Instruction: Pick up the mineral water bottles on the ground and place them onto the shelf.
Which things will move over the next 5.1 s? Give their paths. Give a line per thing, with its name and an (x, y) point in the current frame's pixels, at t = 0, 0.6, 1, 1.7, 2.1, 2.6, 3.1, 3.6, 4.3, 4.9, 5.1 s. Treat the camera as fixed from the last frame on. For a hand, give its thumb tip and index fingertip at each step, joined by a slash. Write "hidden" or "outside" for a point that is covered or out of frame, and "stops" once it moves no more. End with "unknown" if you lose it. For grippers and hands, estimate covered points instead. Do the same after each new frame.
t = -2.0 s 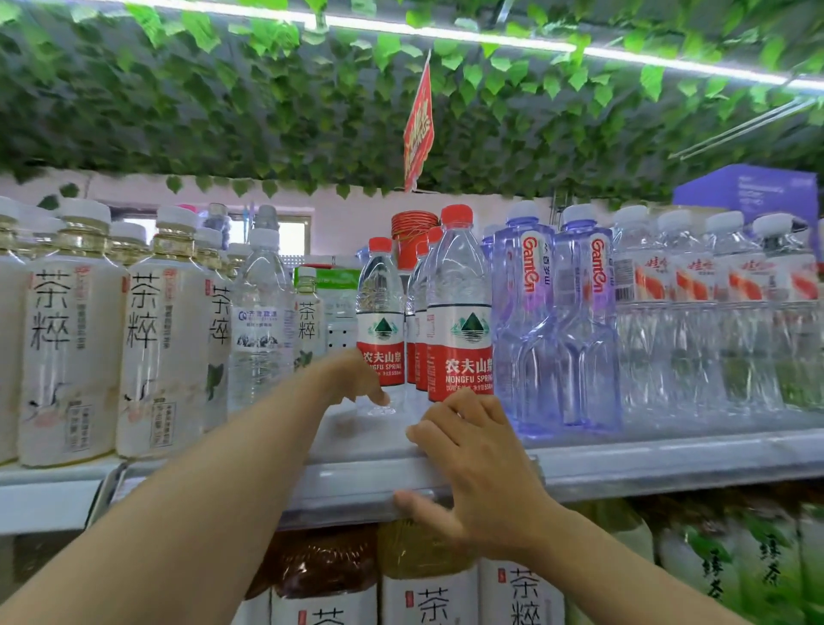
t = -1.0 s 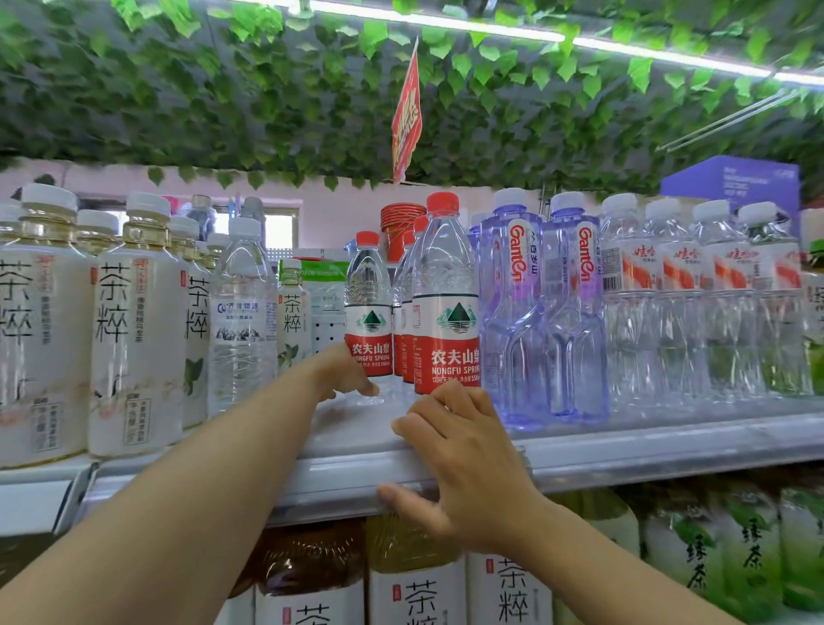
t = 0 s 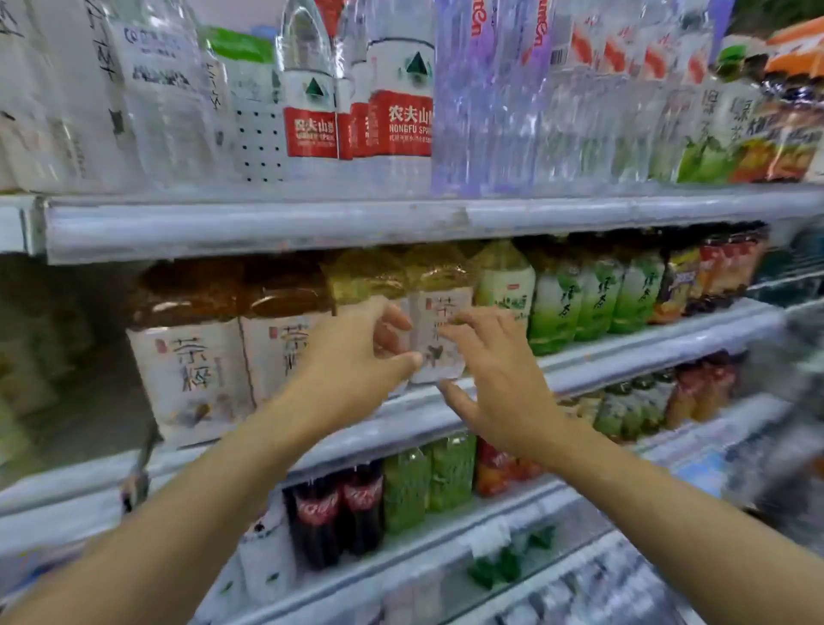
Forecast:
red-capped Nongfu Spring water bottle: hidden outside outside outside outside outside outside outside (581, 467) (416, 236) (324, 72)
left hand: (423, 355)/(415, 330) outside/(498, 614) outside outside outside outside outside outside (574, 459)/(526, 438) (441, 219)/(370, 202) (365, 63)/(285, 46)
right hand: (437, 375)/(445, 330) outside/(575, 621) outside outside outside outside outside (564, 595)/(554, 598) (581, 344)/(551, 335) (421, 232)/(418, 154) (361, 217)/(361, 135)

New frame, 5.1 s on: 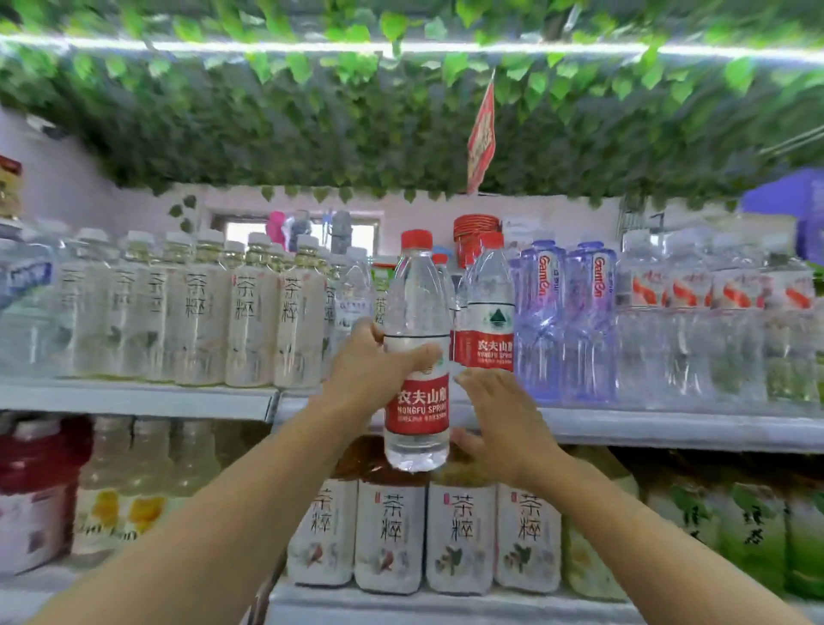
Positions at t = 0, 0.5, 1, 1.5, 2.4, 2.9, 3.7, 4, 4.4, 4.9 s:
red-capped Nongfu Spring water bottle: (417, 352) (419, 307) (429, 316) (439, 317) stops
left hand: (441, 345)/(403, 335) (437, 300)/(408, 295) (445, 321)/(421, 316) (443, 373)/(435, 347) (439, 374)/(433, 349) (471, 409)/(460, 377) outside outside outside outside
right hand: (443, 421)/(451, 365) (427, 410)/(444, 392) (431, 416)/(447, 396) (431, 416)/(447, 397) (435, 420)/(449, 395) (481, 498)/(498, 447) outside outside outside outside

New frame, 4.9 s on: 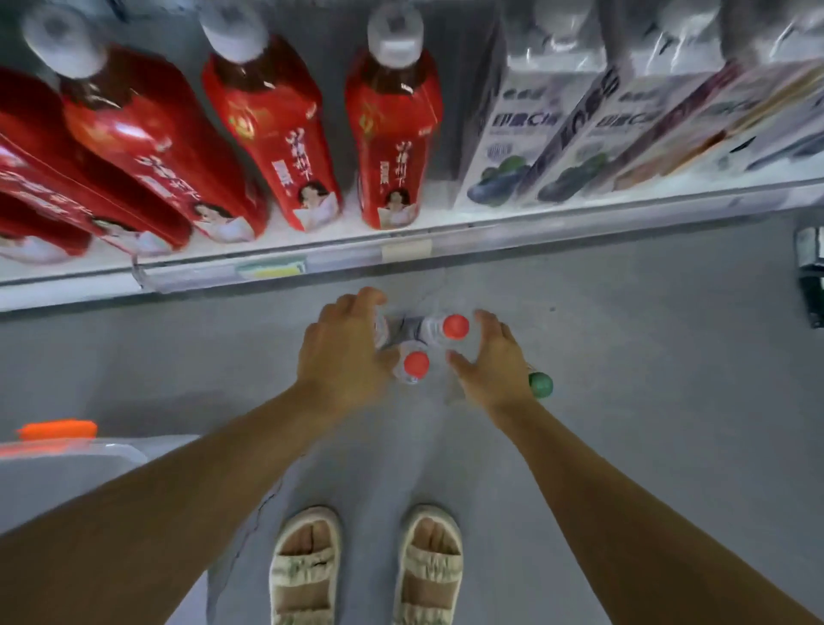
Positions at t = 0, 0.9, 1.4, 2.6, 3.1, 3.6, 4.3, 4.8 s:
red-capped Nongfu Spring water bottle: (444, 329) (491, 297) hidden hidden hidden hidden hidden hidden
left hand: (401, 347)/(384, 295) (436, 302)/(431, 251) unknown
right hand: (448, 353)/(474, 313) (524, 256)/(542, 249) unknown

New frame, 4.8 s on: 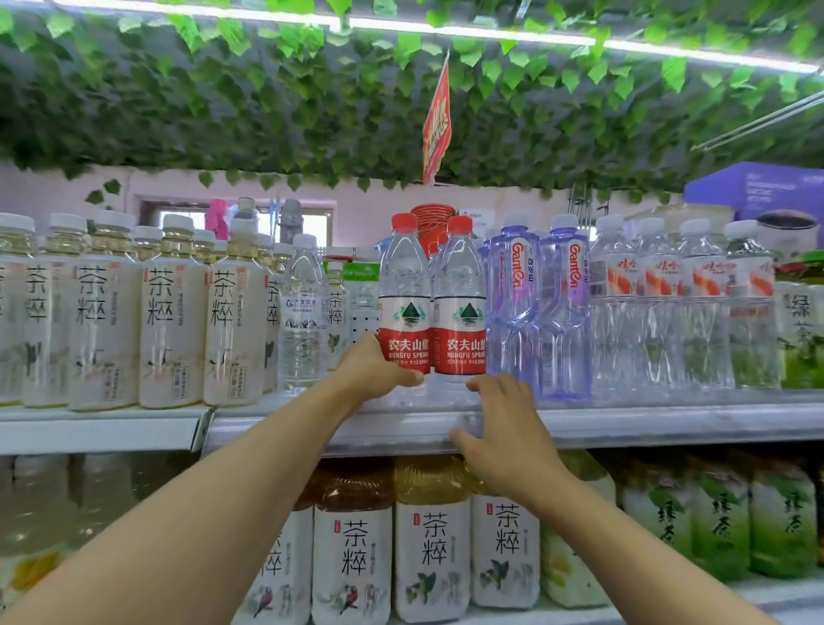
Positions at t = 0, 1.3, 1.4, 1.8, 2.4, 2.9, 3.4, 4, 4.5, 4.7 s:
left hand: (425, 382)/(416, 353) (432, 380)/(395, 342) (424, 376)/(381, 331) (475, 595)/(451, 532) outside outside outside outside outside outside
right hand: (449, 418)/(463, 368) (449, 428)/(464, 372) (449, 440)/(467, 380) (499, 604)/(513, 524) outside outside outside outside outside outside

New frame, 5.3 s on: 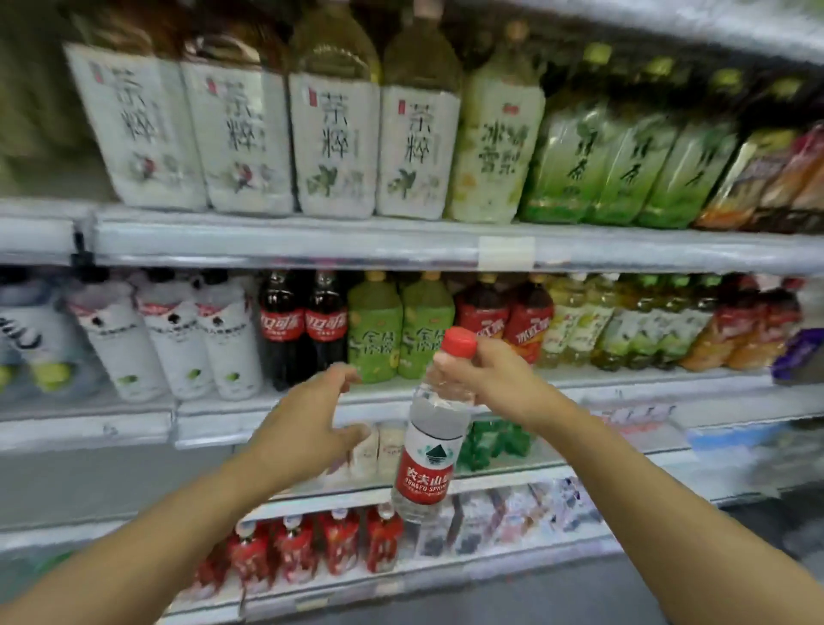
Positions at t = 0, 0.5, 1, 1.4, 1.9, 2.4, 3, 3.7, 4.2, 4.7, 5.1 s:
red-capped Nongfu Spring water bottle: (436, 432) (372, 207) outside outside outside outside outside outside outside outside outside
left hand: (374, 422)/(364, 372) (239, 186)/(214, 91) outside outside outside outside outside outside outside outside (198, 34)/outside
right hand: (431, 356)/(432, 371) (353, 19)/(344, 63) outside unknown

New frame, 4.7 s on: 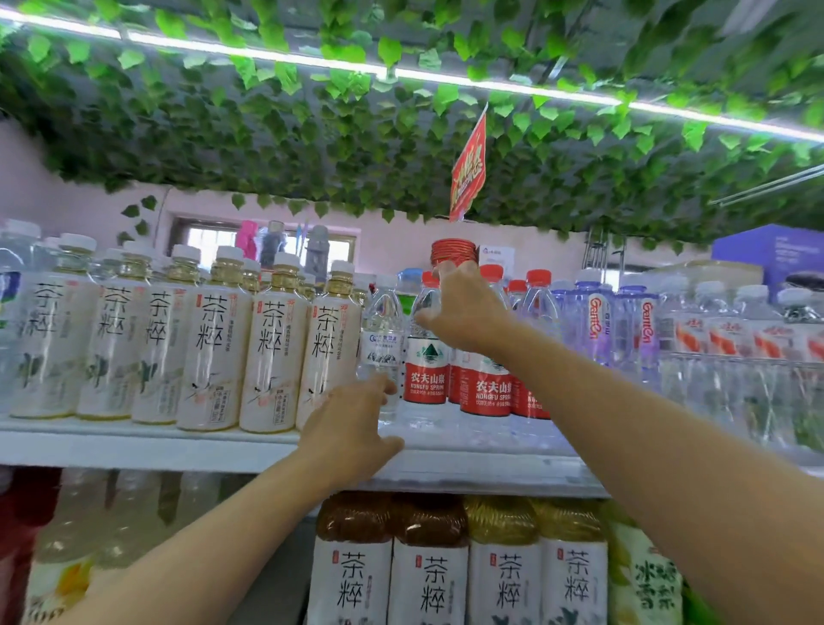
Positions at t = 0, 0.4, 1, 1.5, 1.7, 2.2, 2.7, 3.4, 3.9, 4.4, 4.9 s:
left hand: (412, 435)/(402, 378) (465, 590)/(459, 538) outside unknown
right hand: (413, 313)/(434, 272) (450, 474)/(464, 417) outside outside unknown

